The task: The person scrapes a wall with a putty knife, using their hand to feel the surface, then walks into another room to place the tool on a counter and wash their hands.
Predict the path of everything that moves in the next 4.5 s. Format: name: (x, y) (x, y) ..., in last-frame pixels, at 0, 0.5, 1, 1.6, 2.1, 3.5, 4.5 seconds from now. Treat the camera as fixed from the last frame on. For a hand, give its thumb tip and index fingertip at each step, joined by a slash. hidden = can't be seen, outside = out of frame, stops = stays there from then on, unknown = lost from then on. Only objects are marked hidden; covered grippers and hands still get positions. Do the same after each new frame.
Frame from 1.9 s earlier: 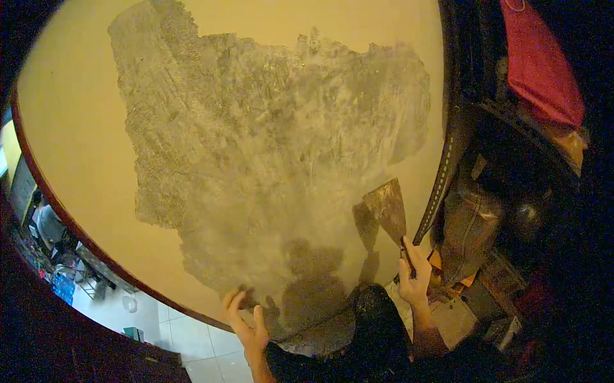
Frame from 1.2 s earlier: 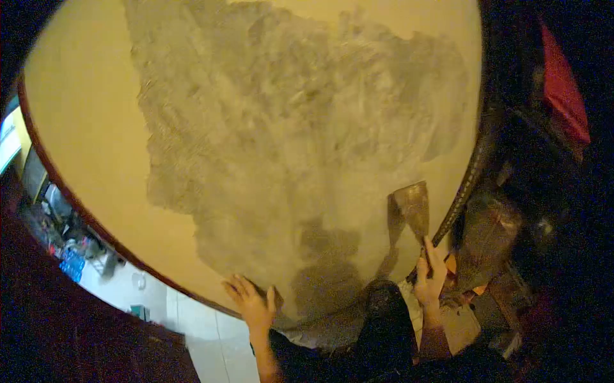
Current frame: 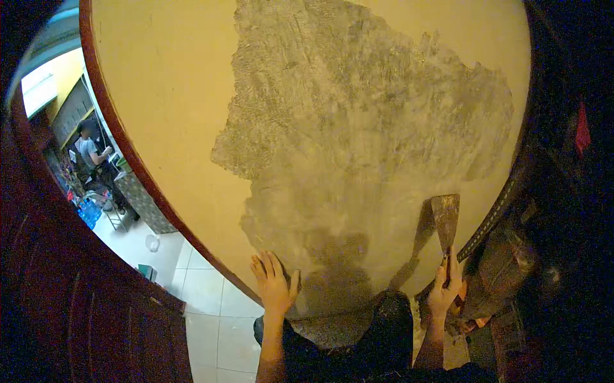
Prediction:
metal putty knife: (447, 235) (457, 233) (462, 239) (456, 238) (452, 240) (359, 198) (293, 169)
left hand: (297, 272)/(269, 254) (270, 131)/(232, 91) (295, 133)/(279, 79) unknown
right hand: (443, 266)/(453, 248) (453, 268)/(463, 248) (457, 272)/(467, 254) (451, 273)/(458, 255) (448, 274)/(455, 257) (377, 254)/(372, 222) (308, 233)/(291, 192)

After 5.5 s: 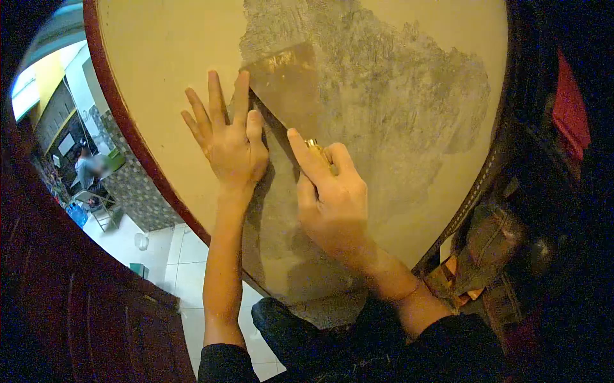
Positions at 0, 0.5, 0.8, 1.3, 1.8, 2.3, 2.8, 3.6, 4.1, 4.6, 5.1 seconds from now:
metal putty knife: (296, 120) (300, 125) (297, 109) (299, 118) (294, 108) (295, 101) (295, 100) (300, 94) (296, 85) (297, 84) (303, 79)
left hand: (253, 110)/(248, 75) (258, 117)/(253, 81) (255, 99)/(248, 66) (255, 110)/(252, 75) (252, 101)/(247, 67) (249, 92)/(248, 59) (251, 92)/(247, 57) (252, 85)/(249, 52) (247, 79)/(247, 49) (248, 76)/(247, 47) (254, 74)/(257, 45)
right hand: (313, 174)/(297, 135) (312, 175)/(297, 135) (310, 164)/(296, 123) (306, 168)/(294, 131) (292, 167)/(293, 125) (303, 157)/(292, 117) (304, 156)/(291, 116) (304, 148)/(295, 110) (299, 139)/(290, 104) (300, 137)/(293, 100) (302, 131)/(295, 94)

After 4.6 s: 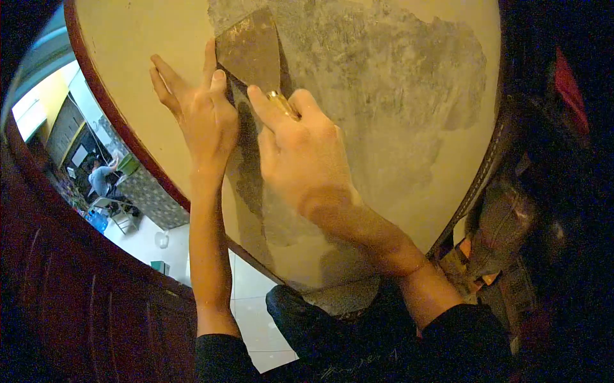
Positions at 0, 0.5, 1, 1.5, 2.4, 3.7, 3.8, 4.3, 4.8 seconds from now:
metal putty knife: (263, 77) (269, 70) (266, 63) (258, 60) (262, 60) (253, 35) (254, 34) (260, 33) (255, 12)
left hand: (220, 76)/(216, 47) (225, 74)/(224, 44) (219, 71)/(220, 40) (212, 72)/(216, 42) (215, 70)/(218, 39) (202, 51)/(208, 23) (202, 52)/(210, 23) (209, 47)/(214, 31) (201, 37)/(208, 20)
right hand: (274, 131)/(262, 94) (275, 124)/(263, 88) (271, 119)/(261, 81) (265, 118)/(258, 82) (268, 110)/(255, 76) (259, 82)/(248, 53) (259, 81)/(247, 51) (260, 73)/(253, 48) (260, 53)/(253, 30)

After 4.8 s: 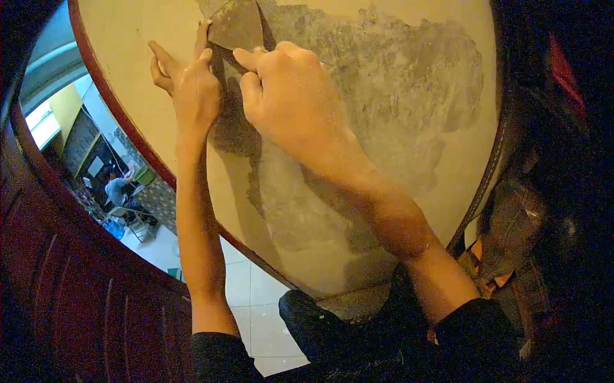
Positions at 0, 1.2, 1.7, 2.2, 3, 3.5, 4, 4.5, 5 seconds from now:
metal putty knife: (248, 40) (232, 24) (245, 28) (239, 18) (249, 30) (240, 38) (248, 48) (251, 23) (254, 18)
left hand: (205, 61)/(211, 45) (191, 44)/(196, 23) (195, 52)/(204, 29) (187, 35)/(195, 6) (188, 55)/(211, 18) (191, 66)/(211, 31) (195, 74)/(213, 36) (205, 50)/(218, 18) (199, 48)/(205, 21)
right hand: (255, 77)/(249, 56) (240, 61)/(236, 42) (249, 62)/(245, 48) (250, 47)/(248, 34) (253, 63)/(251, 50) (245, 70)/(241, 54) (260, 84)/(255, 67) (255, 53)/(261, 48) (253, 57)/(263, 54)

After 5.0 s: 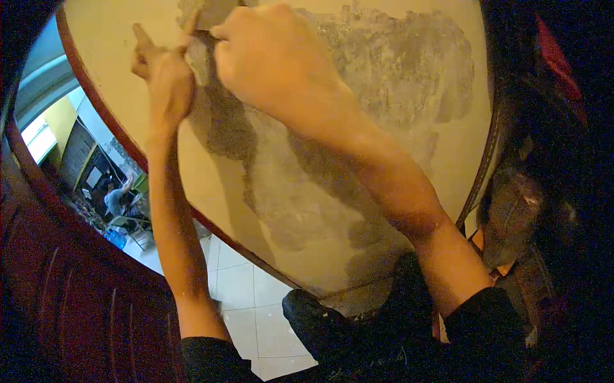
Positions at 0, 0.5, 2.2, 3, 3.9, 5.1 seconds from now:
metal putty knife: (221, 15) (210, 11) (405, 215) (432, 213) (429, 208) (313, 316)
left hand: (179, 50)/(184, 25) (178, 46)/(176, 18) (210, 285)/(205, 282) (146, 146)/(122, 127) (242, 250)/(218, 252) (246, 326)/(249, 311)
right hand: (222, 50)/(234, 48) (211, 40)/(222, 37) (411, 243)/(425, 212) (430, 243)/(435, 237) (428, 241)/(436, 228) (324, 348)/(333, 336)

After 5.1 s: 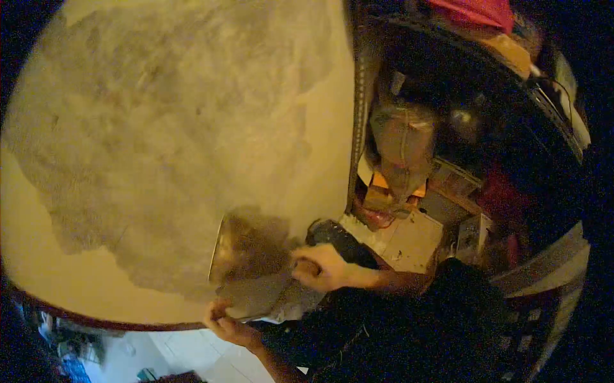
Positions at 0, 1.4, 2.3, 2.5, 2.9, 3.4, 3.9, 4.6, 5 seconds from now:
metal putty knife: (261, 255) (300, 177) (291, 152) (289, 94) (282, 59) (286, 56) (289, 50) (292, 48) (292, 59)
left hand: (217, 319)/(208, 307) (293, 175)/(290, 186) (275, 188)/(263, 165) (261, 116)/(268, 84) (265, 64)/(274, 48) (268, 55)/(279, 41) (271, 51)/(283, 37) (272, 47)/(283, 33) (271, 54)/(286, 39)
right hand: (296, 276)/(292, 258) (329, 208)/(315, 188) (309, 191)/(303, 173) (300, 132)/(296, 116) (285, 91)/(286, 80) (290, 79)/(288, 71) (297, 74)/(294, 70) (296, 71)/(293, 70) (299, 77)/(296, 77)

